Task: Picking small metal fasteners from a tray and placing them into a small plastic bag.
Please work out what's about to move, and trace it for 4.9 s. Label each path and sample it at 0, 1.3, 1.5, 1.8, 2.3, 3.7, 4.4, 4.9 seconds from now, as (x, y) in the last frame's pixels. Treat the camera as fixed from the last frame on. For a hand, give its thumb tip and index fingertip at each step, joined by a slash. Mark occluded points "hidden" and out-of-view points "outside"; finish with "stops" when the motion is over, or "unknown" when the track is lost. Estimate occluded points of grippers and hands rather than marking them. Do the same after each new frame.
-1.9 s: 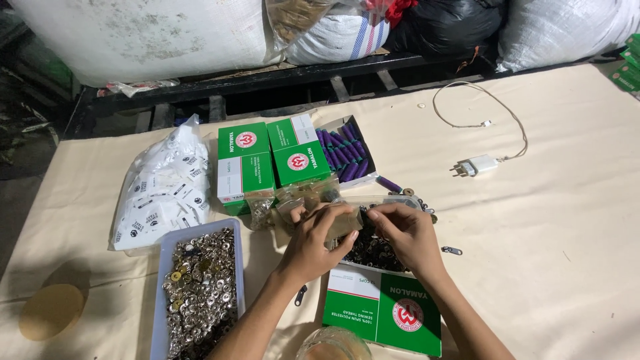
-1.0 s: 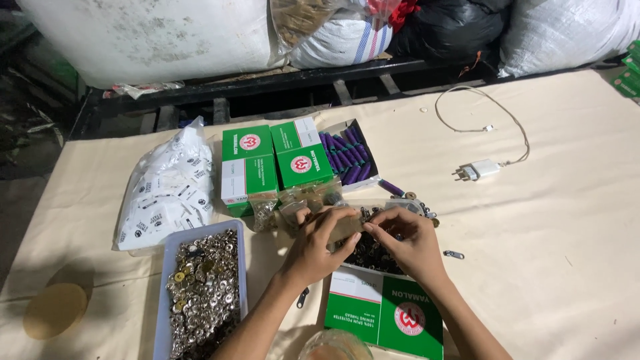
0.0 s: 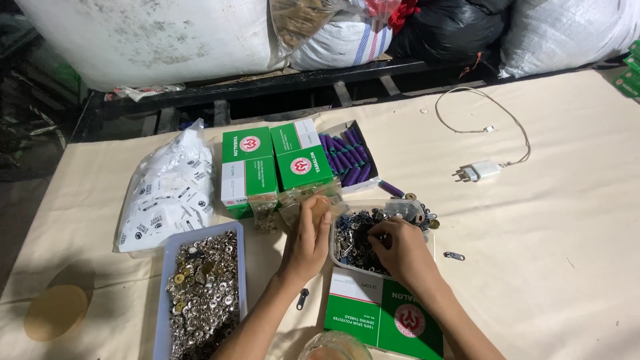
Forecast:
small clear plastic bag: (321, 211) (322, 211) (323, 210) (324, 214) (334, 221) (318, 206) stops
small metal fastener: hidden hidden hidden (357, 225) (364, 213) hidden hidden hidden
left hand: (325, 213)/(324, 198) (330, 214)/(330, 198) (330, 214)/(329, 197) (341, 220)/(332, 200) (356, 233)/(350, 198) (326, 210)/(327, 190) (317, 210)/(315, 188) (321, 214)/(316, 189)
right hand: (374, 236)/(371, 232) (341, 259)/(336, 244) (338, 259)/(337, 246) (360, 232)/(360, 226) (368, 219)/(369, 206) (382, 209)/(376, 205) (380, 212)/(376, 209) (379, 222)/(371, 209)

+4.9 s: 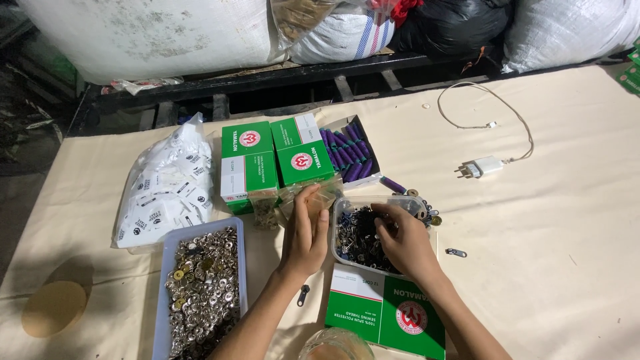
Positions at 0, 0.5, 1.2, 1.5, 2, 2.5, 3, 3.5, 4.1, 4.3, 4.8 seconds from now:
small clear plastic bag: (315, 203) (317, 206) (319, 209) (320, 210) (319, 209) (321, 209) (327, 213) (331, 216) (336, 221) stops
small metal fastener: hidden hidden hidden hidden hidden hidden hidden hidden (375, 217) (376, 214) (364, 225)
left hand: (322, 211)/(317, 185) (335, 215)/(322, 187) (335, 216)/(326, 189) (335, 216)/(327, 189) (336, 217)/(328, 189) (336, 215)/(329, 188) (347, 222)/(336, 192) (353, 223)/(343, 193) (356, 232)/(350, 201) (356, 233)/(349, 203) (359, 238)/(355, 212)
right hand: (381, 219)/(373, 206) (386, 220)/(373, 208) (377, 228)/(369, 221) (372, 242)/(365, 232) (368, 241)/(365, 230) (365, 240)/(365, 232) (363, 241)/(365, 233) (366, 232)/(369, 229) (376, 215)/(371, 213) (379, 213)/(375, 211) (370, 223)/(368, 218)

